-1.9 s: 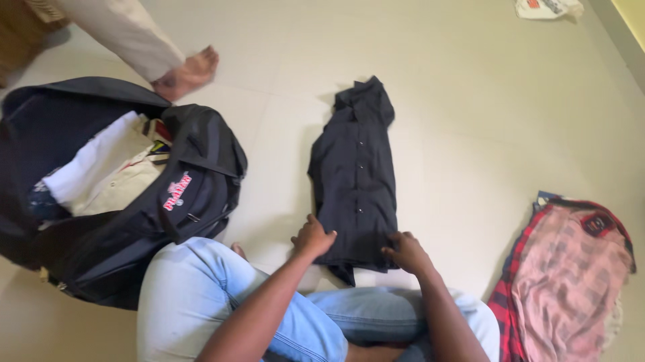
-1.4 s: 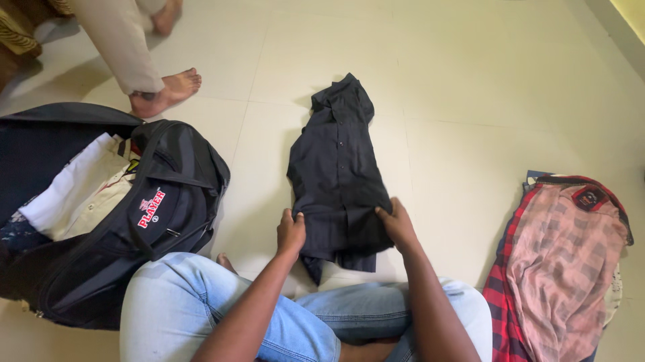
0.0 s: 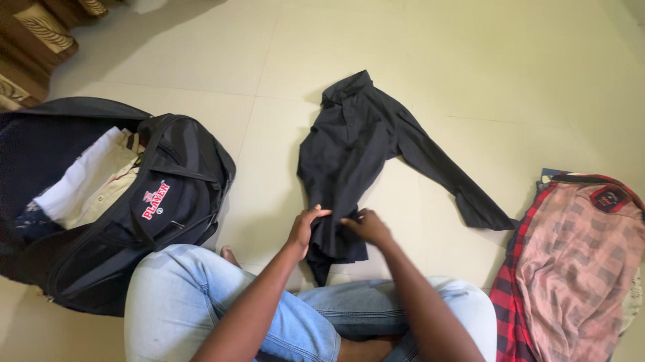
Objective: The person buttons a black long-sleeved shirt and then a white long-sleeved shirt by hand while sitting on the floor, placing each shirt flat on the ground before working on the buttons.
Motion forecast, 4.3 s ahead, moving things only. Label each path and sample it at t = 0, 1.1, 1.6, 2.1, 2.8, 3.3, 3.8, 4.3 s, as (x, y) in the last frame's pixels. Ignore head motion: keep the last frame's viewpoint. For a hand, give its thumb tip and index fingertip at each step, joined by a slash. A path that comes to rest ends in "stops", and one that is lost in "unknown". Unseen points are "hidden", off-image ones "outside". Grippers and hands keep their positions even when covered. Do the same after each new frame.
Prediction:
black long-sleeved shirt: (348, 166) (347, 181) (361, 186) (360, 178) (346, 180) (343, 182) (341, 190) (343, 184)
left hand: (319, 207)/(330, 213) (287, 200)/(292, 207) (292, 187)/(289, 180) (283, 112)/(278, 113) (335, 209)/(323, 185) (324, 225)/(304, 186) (289, 222)/(267, 210) (324, 254)/(311, 201)
right hand: (345, 221)/(360, 216) (404, 226)/(414, 220) (332, 270)/(323, 235) (334, 269)/(325, 239) (366, 224)/(372, 210) (367, 241)/(385, 220) (407, 224)/(420, 218) (362, 246)/(383, 205)

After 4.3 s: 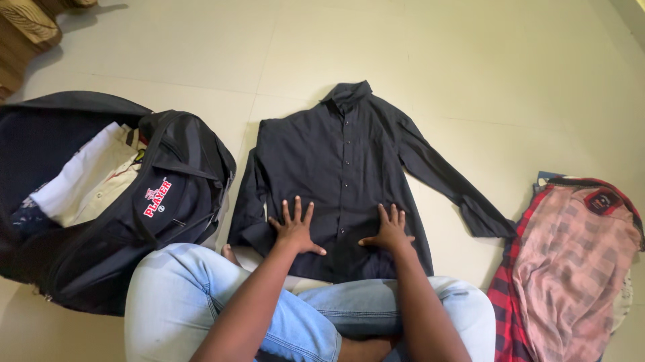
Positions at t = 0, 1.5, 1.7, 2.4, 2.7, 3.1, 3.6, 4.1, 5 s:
left hand: (324, 254)/(311, 201) (332, 240)/(329, 230) (328, 229)/(328, 223) (332, 225)/(332, 220) (337, 226)/(334, 218) (336, 228)/(335, 216) (337, 225)/(336, 218) stops
right hand: (361, 246)/(381, 205) (342, 251)/(353, 232) (336, 234)/(346, 230) (340, 227)/(344, 224) (344, 224)/(345, 225) stops

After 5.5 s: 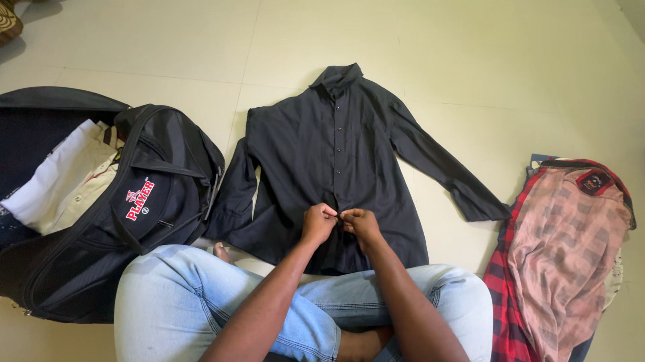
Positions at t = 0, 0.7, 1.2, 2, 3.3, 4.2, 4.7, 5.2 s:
black long-sleeved shirt: (338, 172) (338, 171) (338, 172) (339, 180) (337, 187) stops
left hand: (336, 217)/(334, 214) (335, 218)/(335, 214) (323, 215)/(327, 211) (320, 216)/(308, 187) (324, 211)/(323, 206) (336, 222)/(333, 217) stops
right hand: (343, 214)/(342, 215) (342, 215)/(342, 216) (359, 227)/(361, 213) (369, 215)/(389, 186) (328, 227)/(338, 217) (342, 218)/(341, 218) stops

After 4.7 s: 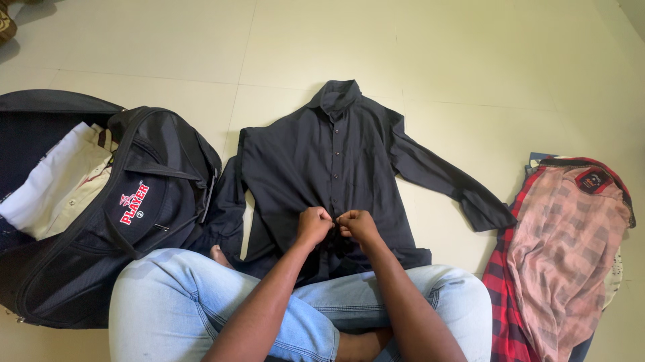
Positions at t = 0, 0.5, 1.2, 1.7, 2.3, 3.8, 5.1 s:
left hand: (332, 222)/(329, 222) (331, 222)/(331, 221) (333, 218)/(331, 218) (335, 218)/(336, 219) (335, 215)/(335, 217) (327, 226)/(304, 186) (325, 205)/(322, 204)
right hand: (339, 218)/(339, 221) (340, 217)/(339, 220) (340, 217)/(339, 219) (340, 218)/(339, 222) (340, 217)/(341, 215) (357, 227)/(377, 185) (329, 216)/(337, 212)

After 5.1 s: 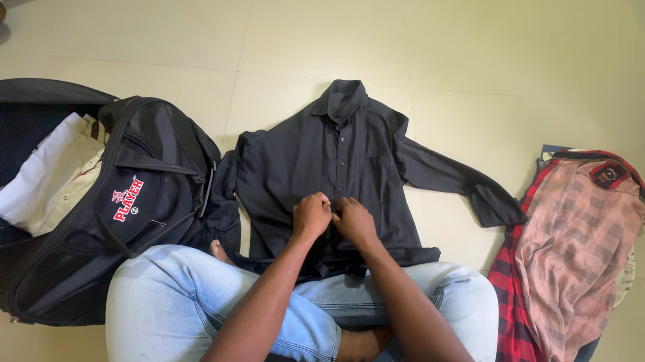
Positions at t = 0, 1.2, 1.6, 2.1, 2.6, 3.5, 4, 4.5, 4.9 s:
black long-sleeved shirt: (336, 199) (339, 200) (339, 200) (339, 200) (340, 199) (339, 203) (335, 217) (338, 207) (336, 201)
left hand: (328, 203)/(326, 202) (338, 217)/(337, 209) (339, 217)/(337, 212) (339, 217)/(338, 211) (338, 215)/(338, 210) (320, 204)/(308, 185) (307, 208)/(285, 189) (253, 147)/(248, 139) (252, 160)/(253, 152)
right hand: (333, 214)/(341, 210) (343, 212)/(343, 214) (344, 213)/(342, 213) (344, 210)/(343, 211) (343, 211)/(343, 210) (367, 201)/(377, 191) (375, 220)/(388, 211) (423, 183)/(447, 179) (382, 195)/(395, 170)

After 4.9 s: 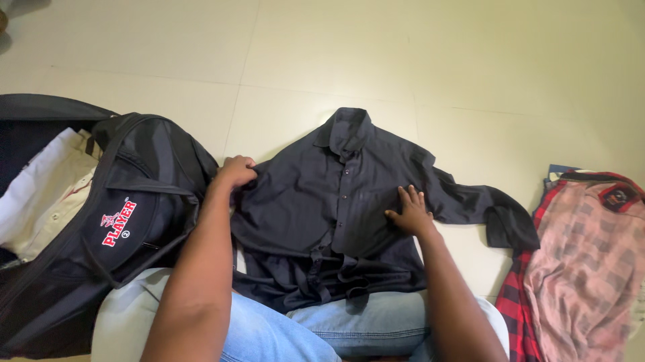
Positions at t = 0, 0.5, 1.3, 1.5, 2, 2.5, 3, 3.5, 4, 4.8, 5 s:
black long-sleeved shirt: (339, 219) (341, 222) (332, 230) (334, 228) (338, 223) (339, 224) (340, 222) (340, 222) (340, 223) (340, 228) (337, 236)
left hand: (252, 176)/(254, 167) (305, 185)/(295, 166) (327, 262)/(311, 222) (327, 238)/(322, 224) (332, 232)/(334, 223) (336, 237)/(337, 228) (337, 232)/(337, 226) (340, 232)/(338, 227) (335, 230)/(337, 224) (332, 242)/(310, 199) (328, 254)/(307, 212)
right hand: (387, 214)/(400, 187) (381, 206)/(390, 193) (355, 259)/(358, 237) (344, 240)/(352, 235) (342, 233)/(344, 231) (342, 231)/(342, 232) (344, 229)/(345, 228) (345, 227)/(344, 230) (344, 233)/(347, 226) (355, 244)/(382, 200) (361, 255)/(380, 217)

